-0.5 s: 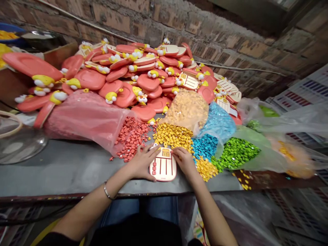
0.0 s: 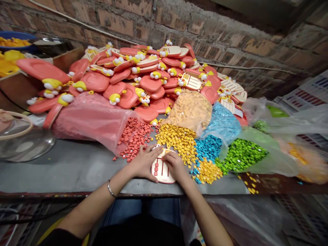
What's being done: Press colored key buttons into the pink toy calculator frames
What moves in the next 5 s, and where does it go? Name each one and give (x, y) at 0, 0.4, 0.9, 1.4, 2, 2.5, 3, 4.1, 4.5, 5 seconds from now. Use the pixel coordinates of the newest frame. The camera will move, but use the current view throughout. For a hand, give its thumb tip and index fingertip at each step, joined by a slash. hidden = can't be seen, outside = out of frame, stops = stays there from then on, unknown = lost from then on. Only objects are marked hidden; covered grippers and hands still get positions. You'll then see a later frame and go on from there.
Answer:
yellow key button: hidden hidden hidden (178, 151) (173, 153) (169, 159) (162, 174) stops
yellow key button: hidden hidden hidden hidden hidden hidden (178, 153) (163, 169) stops
yellow key button: hidden hidden hidden hidden hidden hidden hidden hidden (179, 152) (172, 156)
left hand: (159, 181)/(164, 151) (159, 181)/(164, 154) (157, 182)/(161, 155) (160, 184)/(163, 157) (159, 181)/(166, 155) stops
right hand: (165, 159)/(162, 162) (175, 151)/(171, 151) (181, 149)/(179, 152) (179, 152)/(177, 151) (173, 155)/(171, 158) (170, 159)/(167, 162) (178, 155)/(175, 155) (162, 169)/(162, 167) (180, 152)/(179, 153) (171, 157)/(169, 160)

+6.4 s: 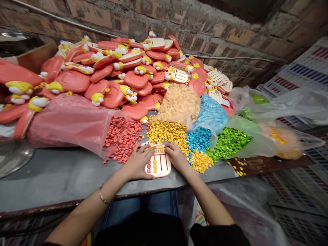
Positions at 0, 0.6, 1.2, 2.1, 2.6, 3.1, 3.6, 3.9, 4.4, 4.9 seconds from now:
blue key button: hidden hidden (188, 145) (164, 152) (163, 154) (162, 164) (162, 170) stops
blue key button: hidden hidden hidden hidden hidden hidden hidden (180, 149) (163, 147) (164, 153)
left hand: (154, 178)/(157, 150) (154, 178)/(157, 152) (154, 179)/(157, 157) (152, 176)/(157, 154) (152, 176)/(156, 152) (152, 175)/(157, 154) (151, 175)/(158, 158) (152, 176)/(159, 157) (153, 176)/(158, 153) (153, 177)/(157, 152)
right hand: (166, 151)/(163, 154) (168, 156)/(165, 157) (186, 146)/(185, 145) (163, 153)/(163, 155) (162, 154)/(162, 156) (158, 166)/(161, 166) (189, 151)/(188, 154) (180, 150)/(178, 148) (163, 148)/(160, 149) (165, 153)/(162, 156)

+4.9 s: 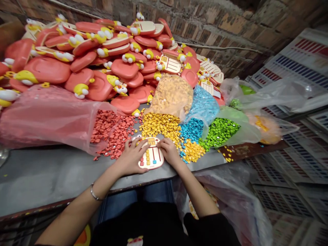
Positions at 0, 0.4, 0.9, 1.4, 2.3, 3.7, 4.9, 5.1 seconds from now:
blue key button: (157, 146) (153, 148) (154, 149) (155, 159) stops
left hand: (147, 169)/(151, 145) (146, 169)/(150, 146) (146, 169)/(153, 147) (146, 171)/(156, 157) (146, 170)/(153, 150) (147, 170)/(152, 148) (145, 170)/(154, 151) (146, 171)/(154, 151)
right hand: (158, 146)/(155, 149) (154, 147)/(152, 152) (171, 147)/(170, 148) (173, 141)/(169, 140) (158, 156)/(154, 157) (155, 154)/(153, 157) (166, 141)/(164, 142) (158, 142)/(155, 143)

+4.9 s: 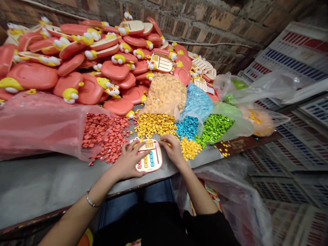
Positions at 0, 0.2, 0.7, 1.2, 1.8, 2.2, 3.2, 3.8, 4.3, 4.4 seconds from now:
green key button: (159, 141) (153, 142) (157, 155) (156, 156) (158, 161) stops
right hand: (162, 141)/(160, 141) (153, 142)/(151, 143) (158, 144)/(157, 144) (153, 153)/(150, 144) (198, 136)/(198, 137) (178, 138)/(176, 139) (157, 149)/(152, 144) (158, 138)/(154, 139) (156, 141)/(154, 143) (157, 139)/(155, 139)

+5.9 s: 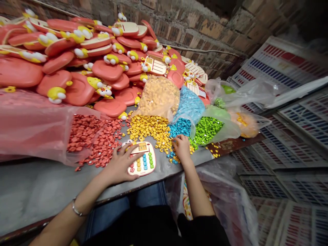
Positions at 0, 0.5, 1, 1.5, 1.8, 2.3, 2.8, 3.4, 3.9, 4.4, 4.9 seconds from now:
pink toy calculator frame: (142, 159) (142, 159) (142, 159) (142, 159) (142, 159) (141, 159) (142, 159) (150, 164) hidden hidden hidden
left hand: (135, 174)/(144, 154) (135, 174)/(143, 154) (136, 174)/(144, 154) (136, 175)/(144, 154) (137, 176)/(144, 153) (138, 177)/(145, 154) (140, 178)/(144, 155) (139, 180)/(148, 155) (138, 167)/(142, 155) (136, 164)/(139, 155) (134, 157)/(136, 152)
right hand: (174, 140)/(172, 141) (173, 142)/(169, 143) (162, 159)/(159, 160) (157, 150)/(154, 152) (150, 143)/(148, 147) (149, 144)/(148, 145) (148, 149)/(147, 141) (160, 151)/(162, 149) unknown

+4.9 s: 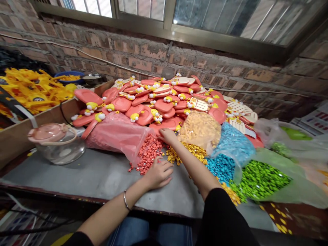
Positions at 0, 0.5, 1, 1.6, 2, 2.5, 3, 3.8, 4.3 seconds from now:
pink toy calculator frame: (158, 129) (186, 172) (175, 201) (176, 192) (177, 183) stops
red key button: hidden hidden hidden (166, 145) (183, 162) (184, 174) (168, 189) stops
left hand: (172, 178)/(173, 174) (172, 175)/(174, 167) (176, 209)/(175, 189) (172, 205)/(180, 182) (170, 203)/(174, 171) (171, 198)/(174, 167) stops
right hand: (159, 136)/(159, 132) (201, 167)/(199, 166) (184, 175)/(182, 178) (166, 145)/(164, 145) (184, 163)/(182, 163) (185, 174)/(183, 178) (171, 179)/(168, 179) (185, 171)/(183, 175) (178, 177)/(177, 179)

